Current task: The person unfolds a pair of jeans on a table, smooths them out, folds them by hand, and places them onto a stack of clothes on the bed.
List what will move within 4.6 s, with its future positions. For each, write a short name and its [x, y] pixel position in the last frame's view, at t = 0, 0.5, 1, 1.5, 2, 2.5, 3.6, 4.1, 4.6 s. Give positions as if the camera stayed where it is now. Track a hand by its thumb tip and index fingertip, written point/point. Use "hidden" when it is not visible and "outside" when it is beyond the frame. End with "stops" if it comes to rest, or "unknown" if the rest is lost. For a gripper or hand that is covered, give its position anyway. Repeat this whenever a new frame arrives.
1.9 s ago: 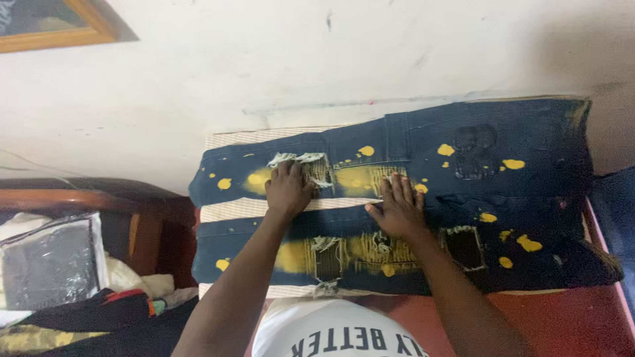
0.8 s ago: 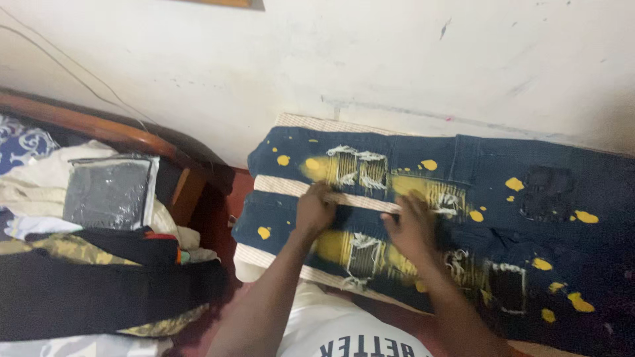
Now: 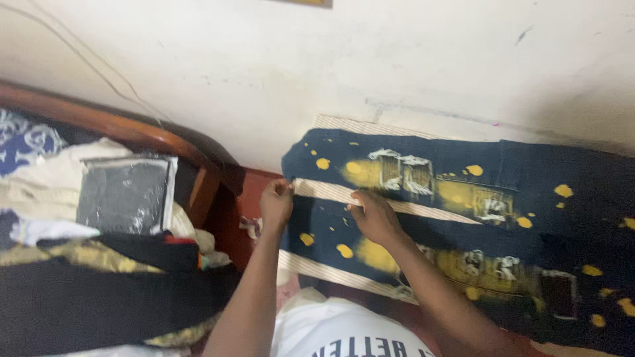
dark blue ripped jeans with yellow paint splashes: [481, 230] [446, 233] [452, 238] [445, 230] [445, 226] [441, 229] [448, 237] [457, 240] [465, 236]
left hand: [290, 187]/[285, 185] [290, 184]/[278, 178] [282, 180]/[274, 181] [271, 148]/[263, 154] [268, 138]/[266, 147] [260, 165]/[255, 164] [324, 184]/[320, 159] [326, 182]/[322, 156] [363, 249]/[360, 210]
right hand: [349, 205]/[354, 193] [326, 212]/[337, 197] [338, 211]/[340, 203] [334, 197]/[336, 183] [339, 173]/[338, 167] [317, 184]/[310, 174] [363, 186]/[376, 170] [385, 193]/[413, 178] [395, 186]/[423, 170]

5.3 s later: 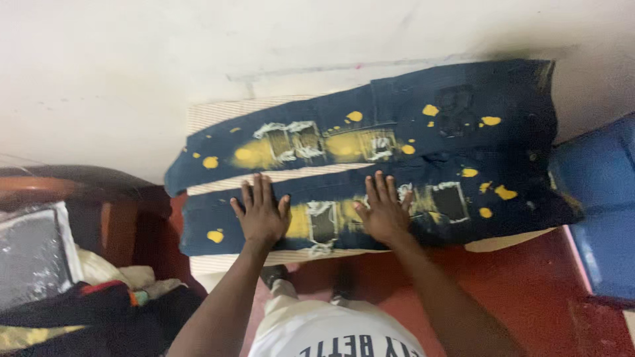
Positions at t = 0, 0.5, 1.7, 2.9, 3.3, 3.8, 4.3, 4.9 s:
dark blue ripped jeans with yellow paint splashes: [387, 171] [387, 173] [390, 171] [389, 161] [389, 161] [397, 162] [399, 163] [403, 159]
left hand: [288, 197]/[267, 175] [339, 223]/[319, 197] [345, 228]/[322, 205] [418, 267]/[397, 251] [470, 243]/[449, 231] [466, 235]/[446, 229] [496, 209]/[484, 202] [516, 221]/[507, 210]
right hand: [355, 203]/[370, 178] [360, 211]/[372, 184] [372, 221]/[380, 193] [411, 284]/[424, 261] [464, 262]/[460, 248] [498, 238]/[494, 218] [524, 213]/[520, 201] [508, 213]/[506, 203]

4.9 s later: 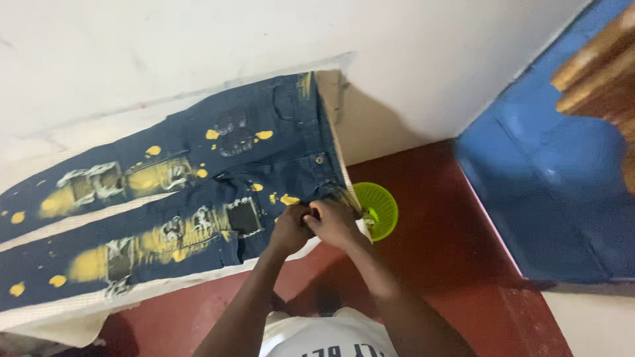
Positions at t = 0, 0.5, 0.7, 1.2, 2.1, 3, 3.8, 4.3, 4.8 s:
dark blue ripped jeans with yellow paint splashes: [189, 190] [187, 186] [189, 187] [194, 184] [191, 188] [196, 191] [202, 186] [200, 184] [205, 189]
left hand: [318, 225]/[314, 215] [312, 220]/[308, 204] [310, 219]/[309, 203] [309, 225]/[306, 201] [311, 222]/[304, 202] [268, 245]/[257, 226] [257, 247]/[232, 231] [241, 252]/[238, 242] [256, 265]/[258, 258]
right hand: [307, 219]/[313, 208] [310, 217]/[314, 202] [311, 218]/[313, 201] [309, 221]/[314, 201] [311, 219]/[314, 201] [323, 232]/[324, 203] [333, 224]/[331, 218] [315, 221]/[317, 206] [316, 224]/[318, 215]

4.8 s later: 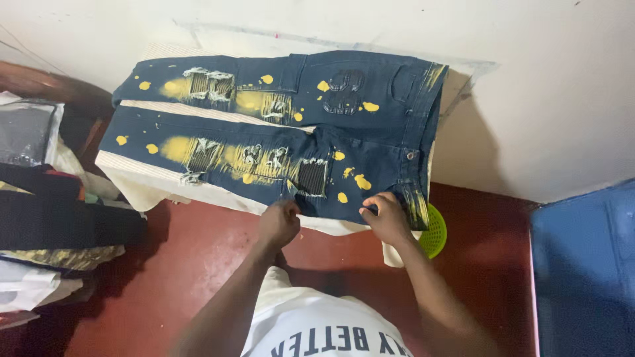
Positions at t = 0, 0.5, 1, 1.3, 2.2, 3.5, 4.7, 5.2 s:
left hand: [291, 216]/[296, 211] [286, 164]/[289, 157] [301, 149]/[296, 122] [285, 148]/[279, 148] [271, 143]/[262, 149] [257, 151]/[247, 153] [291, 180]/[287, 163] [290, 172]/[281, 154]
right hand: [361, 209]/[366, 203] [351, 212]/[365, 202] [337, 184]/[352, 162] [335, 178]/[350, 157] [330, 180]/[348, 159] [331, 177]/[351, 158] [334, 184]/[353, 163] [339, 192]/[359, 170]

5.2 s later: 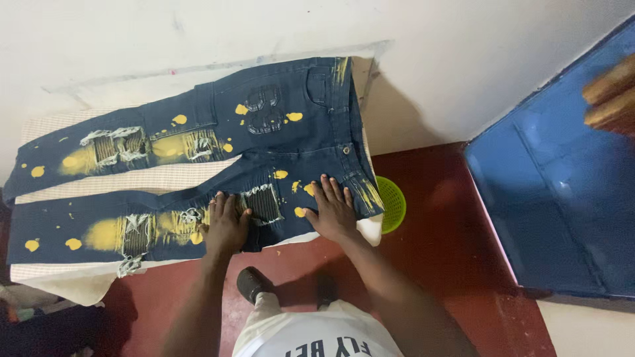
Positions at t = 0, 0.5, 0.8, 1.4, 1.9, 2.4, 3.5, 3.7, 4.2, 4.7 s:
left hand: [248, 211]/[232, 195] [248, 209]/[230, 193] [247, 208]/[229, 192] [253, 209]/[234, 192] [265, 211]/[240, 192] [265, 211]/[240, 193] [283, 212]/[276, 207] [298, 213]/[290, 205] [311, 219]/[303, 213] [315, 237]/[303, 207]
right hand: [306, 211]/[316, 182] [305, 211]/[316, 182] [305, 211]/[316, 182] [304, 212]/[315, 181] [305, 213]/[314, 180] [305, 213]/[315, 182] [323, 198]/[325, 193] [332, 207]/[338, 194] [342, 217]/[338, 199] [339, 209]/[337, 191]

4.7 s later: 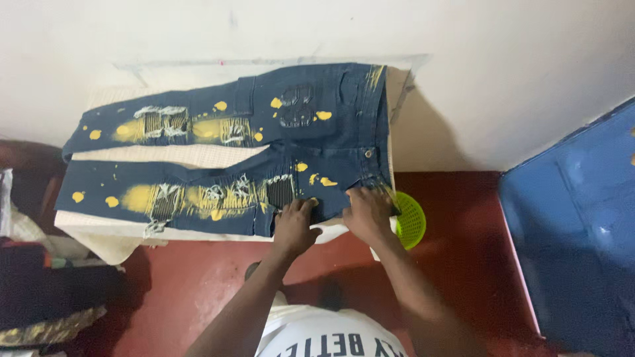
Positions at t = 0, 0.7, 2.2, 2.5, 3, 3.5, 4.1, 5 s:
dark blue ripped jeans with yellow paint splashes: [251, 161] [253, 160] [252, 150] [250, 146] [249, 148] [264, 142] [271, 142] [269, 142]
left hand: [321, 232]/[315, 201] [294, 200]/[293, 193] [294, 158]/[279, 145] [291, 154]/[280, 149] [297, 143]/[290, 133] [354, 143]/[351, 121] [363, 152]/[358, 122] [354, 148]/[356, 132]
right hand: [349, 209]/[350, 192] [367, 212]/[367, 196] [375, 155]/[391, 149] [371, 148]/[391, 139] [378, 158]/[389, 141] [373, 144]/[381, 136] [370, 145]/[379, 133] [368, 131]/[378, 120]

